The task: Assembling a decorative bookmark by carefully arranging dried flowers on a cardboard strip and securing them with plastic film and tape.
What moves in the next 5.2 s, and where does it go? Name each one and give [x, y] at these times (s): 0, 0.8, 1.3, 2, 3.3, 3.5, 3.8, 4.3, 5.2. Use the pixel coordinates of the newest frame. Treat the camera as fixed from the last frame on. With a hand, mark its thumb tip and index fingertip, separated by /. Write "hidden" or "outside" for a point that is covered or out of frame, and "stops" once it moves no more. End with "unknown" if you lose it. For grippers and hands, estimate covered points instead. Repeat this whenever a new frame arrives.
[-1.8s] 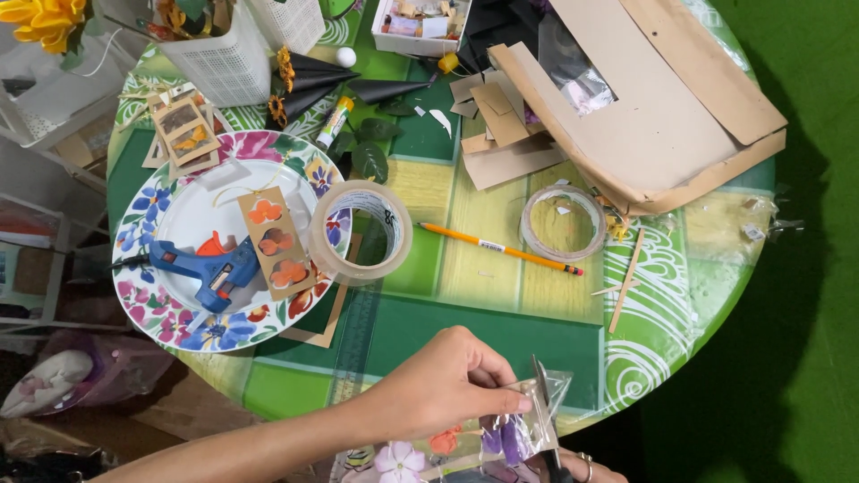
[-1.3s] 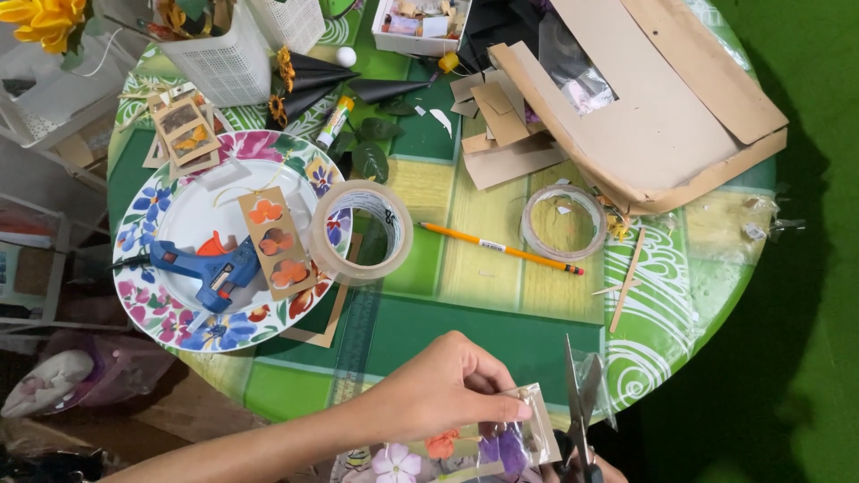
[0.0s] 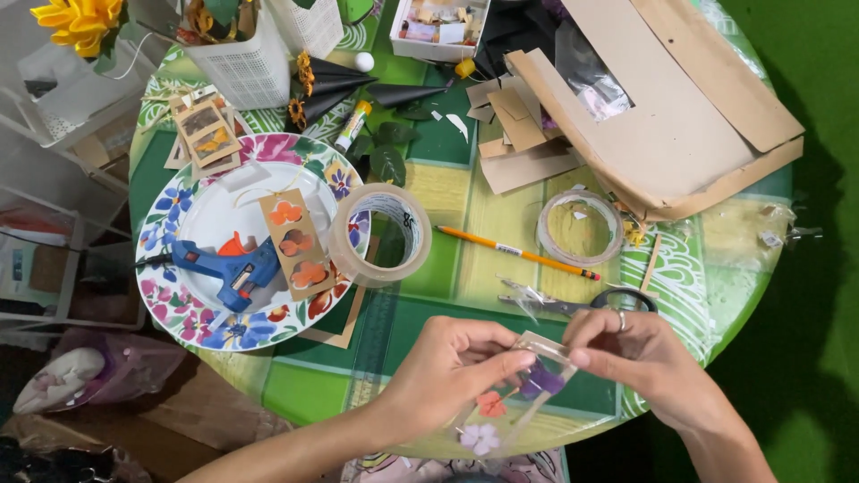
cardboard-framed dried flower bookmark: [507, 398] [522, 364] [538, 365] [537, 372] [498, 394] [497, 394] [488, 370] [486, 374] [482, 395]
left hand: [534, 361]/[541, 359] [510, 316]/[518, 308] [498, 360]/[509, 357] [511, 364]/[514, 366] [472, 398]/[503, 362] [478, 395]/[505, 362] [492, 382]/[499, 336] [495, 413]/[501, 335] [473, 458]/[499, 420]
right hand: [573, 358]/[572, 366] [549, 374]/[542, 374] [562, 373]/[559, 368] [567, 369]/[565, 371] [525, 386]/[527, 358] [549, 382]/[538, 373] [547, 390]/[538, 379] [522, 471]/[504, 423] [515, 459]/[515, 440]

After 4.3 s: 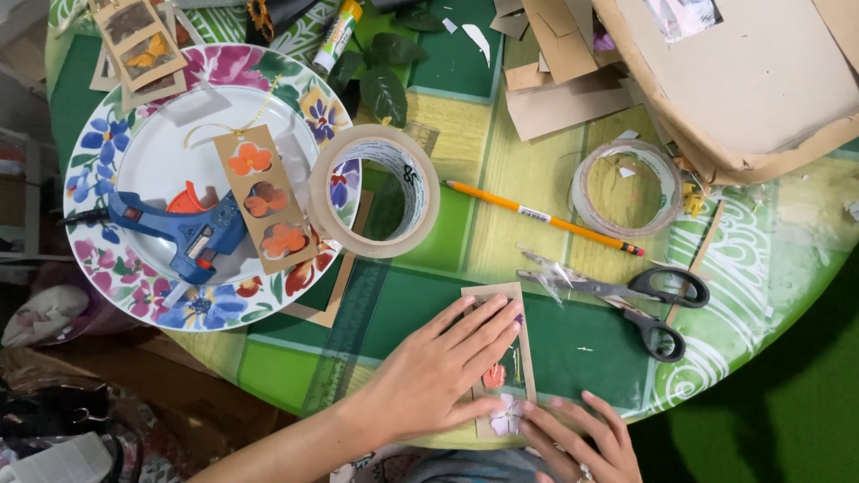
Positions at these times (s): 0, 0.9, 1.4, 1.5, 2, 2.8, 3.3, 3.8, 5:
cardboard-framed dried flower bookmark: [499, 362] [493, 382] outside outside [554, 421] [547, 414] [532, 443] [544, 406] [526, 441]
left hand: [510, 410]/[522, 321] [481, 461]/[513, 418] outside outside/[575, 446] [553, 474]/[567, 420] [544, 464]/[555, 447] [531, 395]/[548, 383] [538, 439]/[553, 412] [522, 410]/[536, 388]
right hand: [536, 474]/[517, 415] [525, 449]/[528, 433] [598, 463]/[598, 449] [588, 477]/[585, 461] [606, 368]/[604, 357] [600, 361]/[594, 354] [571, 391]/[570, 396] [593, 339]/[587, 338] [561, 399]/[553, 409]

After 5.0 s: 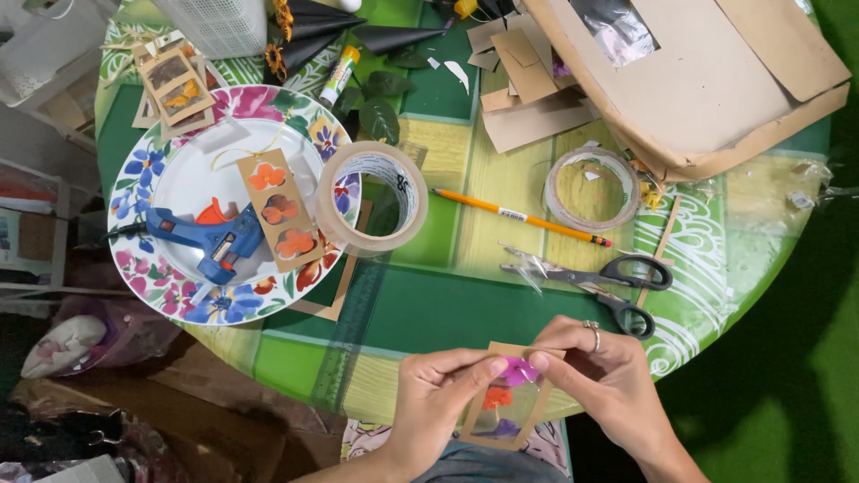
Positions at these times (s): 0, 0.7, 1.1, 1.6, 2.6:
cardboard-framed dried flower bookmark: [506, 397] [519, 377] [563, 353] [563, 428] [515, 381]
left hand: [500, 368]/[513, 352] [518, 410]/[526, 407] [508, 413]/[513, 389] [459, 453]/[476, 433] [466, 408]/[423, 319]
right hand: [534, 359]/[528, 369] [547, 314]/[547, 324] [626, 308]/[620, 312] [679, 413]/[677, 365] [579, 401]/[580, 399]

